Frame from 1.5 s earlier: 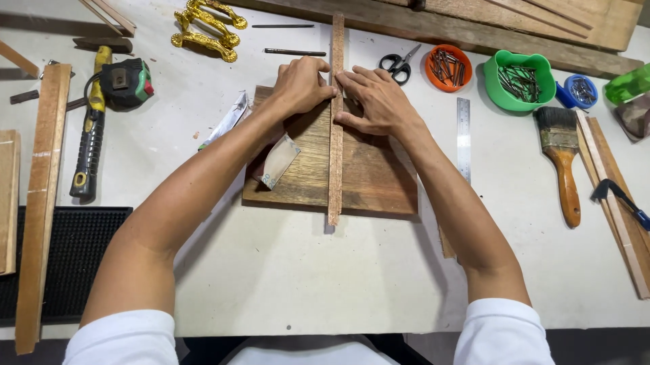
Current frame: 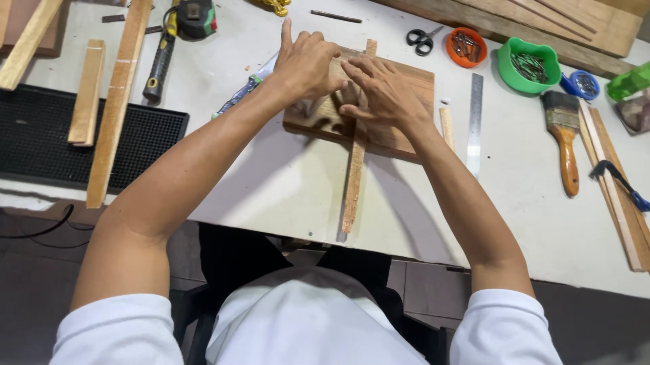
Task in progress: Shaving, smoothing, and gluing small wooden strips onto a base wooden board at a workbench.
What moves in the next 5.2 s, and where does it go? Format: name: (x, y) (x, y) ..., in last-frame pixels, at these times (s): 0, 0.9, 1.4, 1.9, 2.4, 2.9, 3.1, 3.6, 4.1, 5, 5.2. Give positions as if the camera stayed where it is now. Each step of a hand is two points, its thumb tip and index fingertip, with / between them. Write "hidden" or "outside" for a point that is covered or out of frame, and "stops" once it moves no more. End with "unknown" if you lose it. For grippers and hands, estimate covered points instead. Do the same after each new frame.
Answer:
small piece of sandpaper: hidden (369, 82) (366, 117) (368, 110) (367, 84) (366, 69) (368, 58) (358, 98) (365, 76) (359, 106) (359, 100)
left hand: (343, 86)/(335, 54) (362, 80)/(364, 80) (352, 118)/(365, 112) (357, 103)/(366, 101) (378, 94)/(362, 79) (377, 76)/(363, 72) (378, 62)/(365, 60) (368, 105)/(356, 101) (376, 83)/(364, 78) (370, 114)/(362, 103) (370, 108)/(357, 103)
right hand: (339, 112)/(344, 61) (368, 87)/(377, 84) (366, 142)/(375, 73) (366, 137)/(379, 67) (366, 134)/(377, 67) (363, 129)/(388, 59) (363, 131)/(388, 60) (363, 133)/(381, 61) (363, 136)/(382, 69) (362, 136)/(375, 71) (363, 135)/(376, 70)

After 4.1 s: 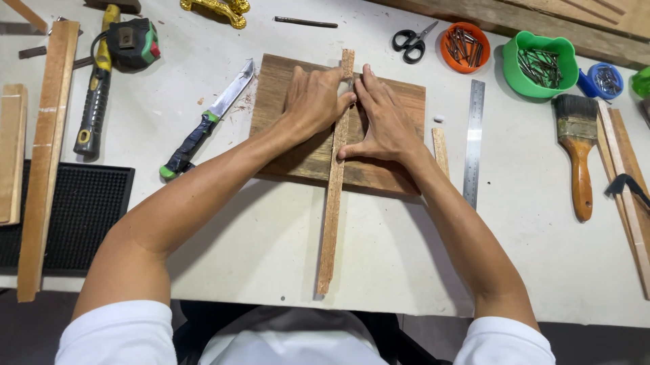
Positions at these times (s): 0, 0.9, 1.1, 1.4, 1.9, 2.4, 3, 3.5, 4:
small piece of sandpaper: (344, 85) (337, 126) (338, 118) (344, 76) (349, 62) (341, 130) (348, 88) (348, 63) (335, 125)
left hand: (354, 97)/(340, 91) (347, 138)/(338, 125) (347, 130)/(333, 124) (354, 89)/(340, 77) (359, 73)/(348, 62) (349, 142)/(338, 134) (356, 101)/(344, 93) (359, 74)/(351, 60) (345, 140)/(329, 132)

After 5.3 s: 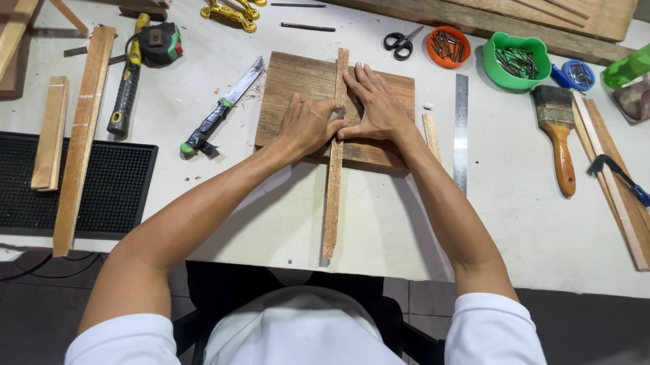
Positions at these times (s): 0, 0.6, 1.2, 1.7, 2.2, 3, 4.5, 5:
small piece of sandpaper: (337, 114) (343, 52) (341, 75) (332, 111) (339, 53) (333, 111) (328, 109) (295, 89)
left hand: (345, 125)/(337, 115) (352, 63)/(340, 58) (349, 86)/(338, 81) (342, 122)/(326, 119) (347, 63)/(333, 60) (341, 121)/(329, 117) (339, 120)/(326, 113) (291, 84)/(293, 84)
right hand: (339, 144)/(346, 74) (338, 144)/(360, 64) (340, 144)/(351, 69) (338, 146)/(345, 74) (341, 149)/(354, 70) (336, 145)/(342, 73) (337, 128)/(349, 74) (313, 96)/(304, 82)

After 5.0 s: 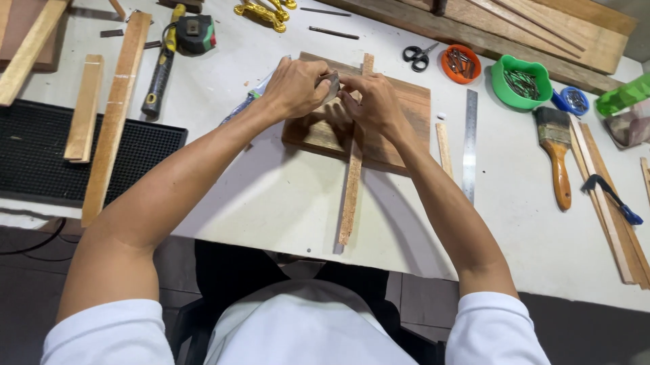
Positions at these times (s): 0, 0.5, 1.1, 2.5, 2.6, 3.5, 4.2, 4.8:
long thin wooden strip: (356, 148) (356, 148) (356, 148) (350, 140) (348, 141) (342, 136) (348, 132) (365, 90)
small piece of sandpaper: (331, 85) (241, 68) (234, 68) (218, 78) stops
left hand: (325, 81)/(325, 83) (234, 69)/(231, 54) (224, 69)/(215, 56) (365, 107)/(350, 101) (365, 114)/(349, 104) (349, 101)/(347, 103) (357, 128)/(354, 94) (371, 89)/(367, 59)
right hand: (342, 96)/(335, 82) (259, 74)/(260, 73) (253, 73)/(254, 71) (374, 110)/(371, 102) (372, 113)/(369, 100) (357, 119)/(352, 88) (349, 142)/(363, 90) (366, 103)/(378, 43)

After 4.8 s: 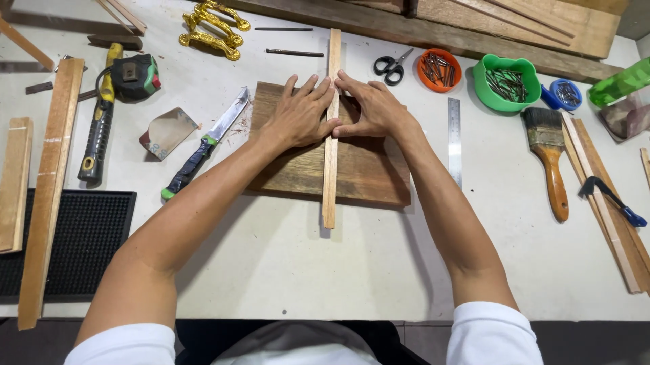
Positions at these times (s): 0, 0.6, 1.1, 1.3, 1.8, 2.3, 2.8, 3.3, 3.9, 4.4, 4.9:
long thin wooden strip: (332, 126) (334, 121) (328, 115) (328, 115) (328, 115) (328, 115) (328, 115) (328, 115) (328, 115) (331, 103) (330, 107)
small piece of sandpaper: (167, 133) (167, 133) (167, 133) (167, 133) (167, 133) (173, 127) (217, 118) (329, 147) (326, 147) (331, 106) (329, 119)
left hand: (340, 122)/(331, 88) (339, 111)/(330, 99) (298, 119)/(294, 100) (244, 123)/(235, 101) (173, 136)/(145, 100) (160, 132)/(153, 116) (207, 126)/(200, 117) (321, 138)/(329, 141) (313, 147)/(319, 147) (323, 94)/(324, 102) (322, 106)/(324, 114)
right hand: (334, 142)/(341, 70) (335, 133)/(341, 76) (311, 124)/(310, 80) (259, 130)/(248, 83) (190, 135)/(157, 95) (178, 125)/(177, 114) (224, 117)/(227, 111) (332, 147)/(339, 145) (337, 155)/(332, 151) (328, 153)/(335, 89) (329, 141)/(334, 100)

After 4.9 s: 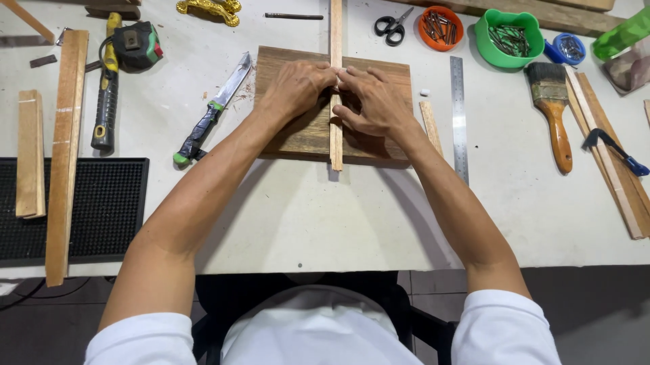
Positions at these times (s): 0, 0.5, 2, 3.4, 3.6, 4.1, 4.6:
small piece of sandpaper: (334, 89) (332, 117) (335, 126) (338, 83) (335, 98) (331, 121) (332, 64)
left hand: (327, 75)/(330, 85) (326, 112)/(332, 108) (328, 124)/(339, 122) (335, 78)/(340, 80) (334, 93)/(339, 94) (325, 115)/(332, 112) (330, 58)/(333, 61)
right hand: (336, 110)/(340, 68) (328, 146)/(342, 97) (331, 168)/(346, 112) (334, 117)/(345, 70) (336, 124)/(343, 84) (326, 152)/(335, 102) (326, 117)/(343, 52)

